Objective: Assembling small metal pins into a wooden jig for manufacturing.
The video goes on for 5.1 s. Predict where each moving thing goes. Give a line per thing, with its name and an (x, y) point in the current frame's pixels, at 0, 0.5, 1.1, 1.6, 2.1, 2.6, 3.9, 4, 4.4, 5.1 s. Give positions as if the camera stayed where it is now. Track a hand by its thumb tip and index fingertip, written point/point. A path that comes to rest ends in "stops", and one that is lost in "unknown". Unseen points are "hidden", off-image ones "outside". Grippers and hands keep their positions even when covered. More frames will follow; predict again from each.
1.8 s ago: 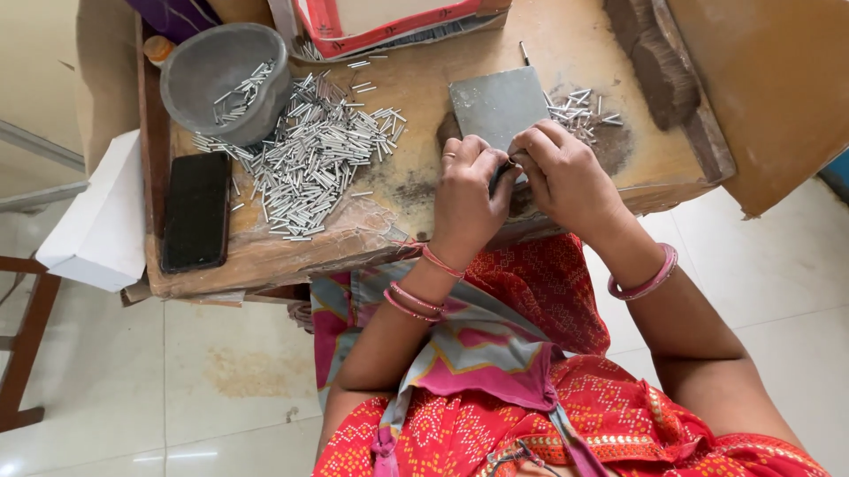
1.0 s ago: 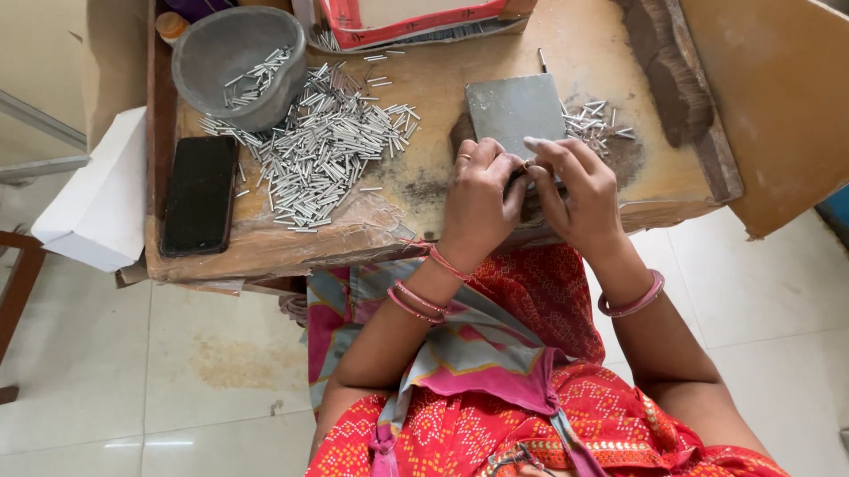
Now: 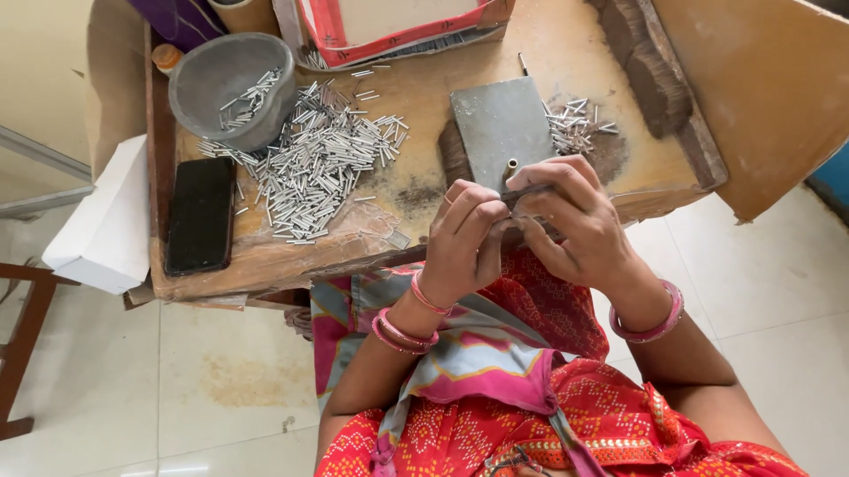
small silver metal tube: hidden hidden hidden hidden (499, 215) (497, 232) (507, 225) stops
tuft of brown bristles: (511, 212) (428, 202) (477, 231) (474, 226) hidden hidden hidden hidden hidden hidden
left hand: (503, 218)/(504, 209) (419, 204)/(413, 205) (471, 235)/(467, 234) (360, 202)/(361, 194) (492, 218)/(492, 209) (493, 233)/(496, 224) (504, 232)/(492, 227) stops
right hand: (523, 217)/(525, 205) (468, 220)/(467, 208) (479, 243)/(483, 228) (487, 228)/(487, 217) (514, 213)/(507, 214) (516, 228)/(506, 216) (521, 231)/(522, 223) (521, 225)/(520, 214) (525, 223)/(521, 210) (524, 223)/(528, 216)

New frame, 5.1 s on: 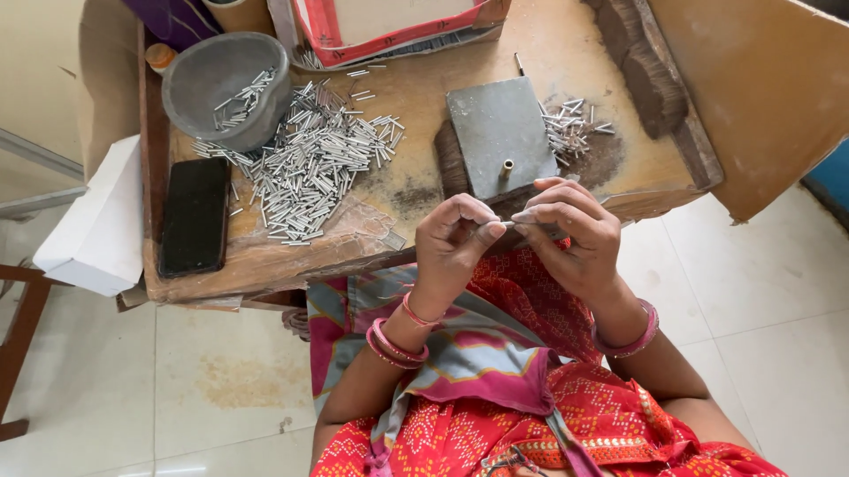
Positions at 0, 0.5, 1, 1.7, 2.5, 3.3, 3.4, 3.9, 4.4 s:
small silver metal tube: (507, 224) (506, 225) (515, 216) (513, 228) (508, 230) (465, 221) (464, 223) (477, 234) (487, 245)
left hand: (501, 227)/(489, 224) (491, 222)/(501, 236) (508, 220)/(510, 213) (512, 237)/(511, 234) (498, 239)/(499, 233) (459, 251)/(462, 231) (456, 238)/(457, 226) (469, 235)/(467, 226) (478, 243)/(473, 249)
right hand: (519, 223)/(523, 216) (510, 240)/(513, 225) (516, 222)/(536, 197) (520, 229)/(527, 216) (522, 229)/(526, 225) (489, 231)/(480, 213) (484, 235)/(474, 217) (491, 238)/(494, 228) (501, 244)/(508, 234)

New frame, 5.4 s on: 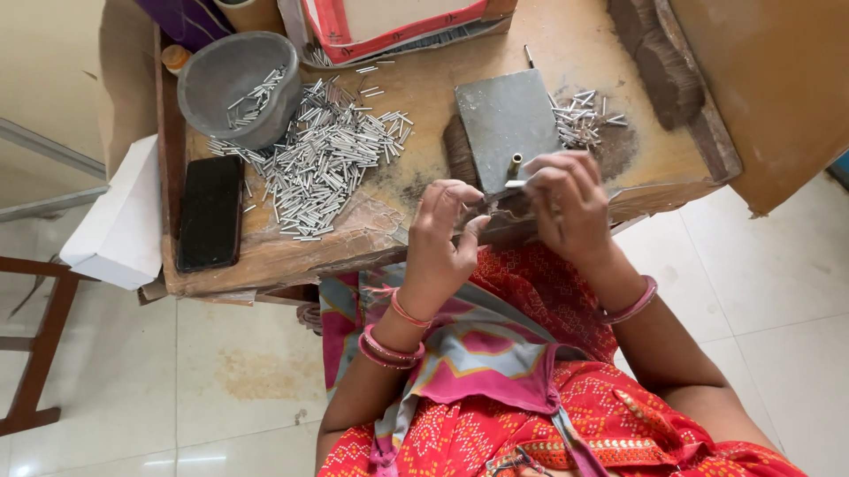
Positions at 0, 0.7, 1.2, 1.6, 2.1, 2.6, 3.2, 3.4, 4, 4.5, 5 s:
small silver metal tube: (516, 183) (519, 141) (549, 141) stops
left hand: (481, 219)/(475, 197) (445, 177)/(444, 149) (453, 176)/(436, 153) (454, 188)/(451, 180) (490, 214)/(492, 186) (485, 210)/(486, 213) (383, 169)/(393, 163) (426, 201)/(437, 185) (504, 217)/(509, 208) (512, 231)/(521, 224) (515, 232)/(501, 228)
right hand: (522, 187)/(531, 183) (525, 153)/(521, 138) (466, 185)/(463, 168) (465, 189)/(462, 177) (499, 200)/(494, 197) (496, 222)/(502, 203) (507, 214)/(512, 206) (508, 211)/(513, 202) (526, 208)/(519, 212) (540, 231)/(534, 225) (543, 226)/(542, 221)

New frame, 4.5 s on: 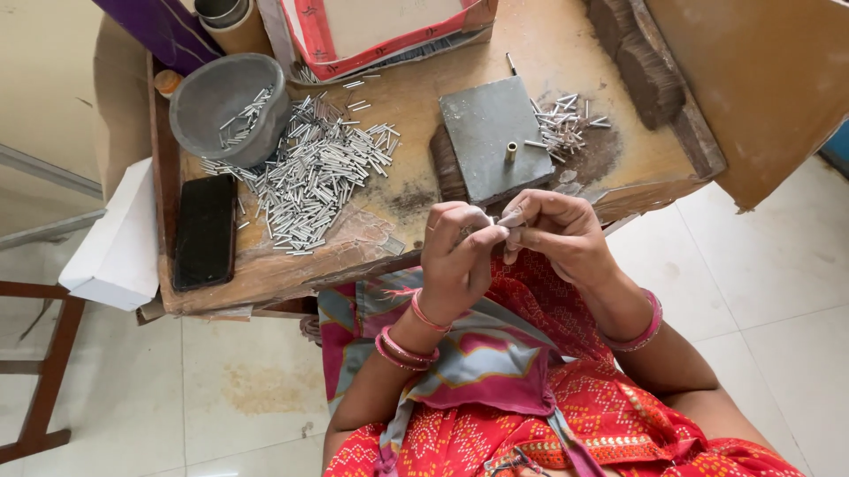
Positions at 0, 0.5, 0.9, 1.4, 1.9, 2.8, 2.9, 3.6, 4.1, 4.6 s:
small silver metal tube: (494, 221) (503, 230) (499, 225) (506, 228) (509, 238) (524, 164) (543, 148) hidden hidden hidden
left hand: (493, 234)/(500, 227) (498, 235)/(484, 231) (495, 233)/(481, 229) (500, 236)/(488, 231) (498, 237)/(495, 244) (462, 165)/(454, 146) (441, 151)/(427, 123) (417, 139)/(434, 127) (428, 164)/(427, 164) (454, 228)/(444, 201)
right hand: (521, 233)/(515, 227) (525, 228)/(523, 223) (519, 229)/(520, 222) (517, 232)/(516, 224) (517, 238)/(522, 226) (530, 170)/(535, 168) (545, 151)/(552, 147) (451, 221)/(446, 205) (455, 206)/(448, 190) (474, 205)/(465, 190)

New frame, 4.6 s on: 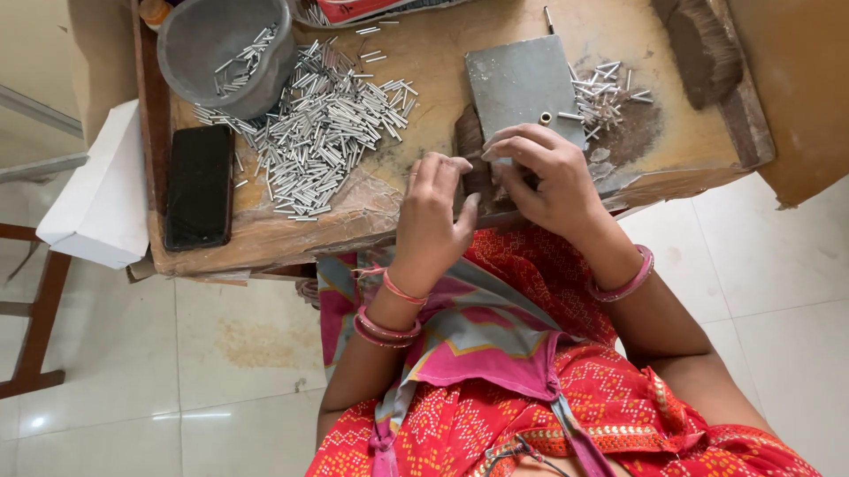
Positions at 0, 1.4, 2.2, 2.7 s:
left hand: (474, 198)/(467, 166) (452, 157)/(456, 145) (469, 171)/(470, 164) (461, 164)/(450, 117)
right hand: (501, 173)/(493, 156) (475, 161)/(475, 147) (501, 209)/(501, 198) (496, 214)/(499, 205)

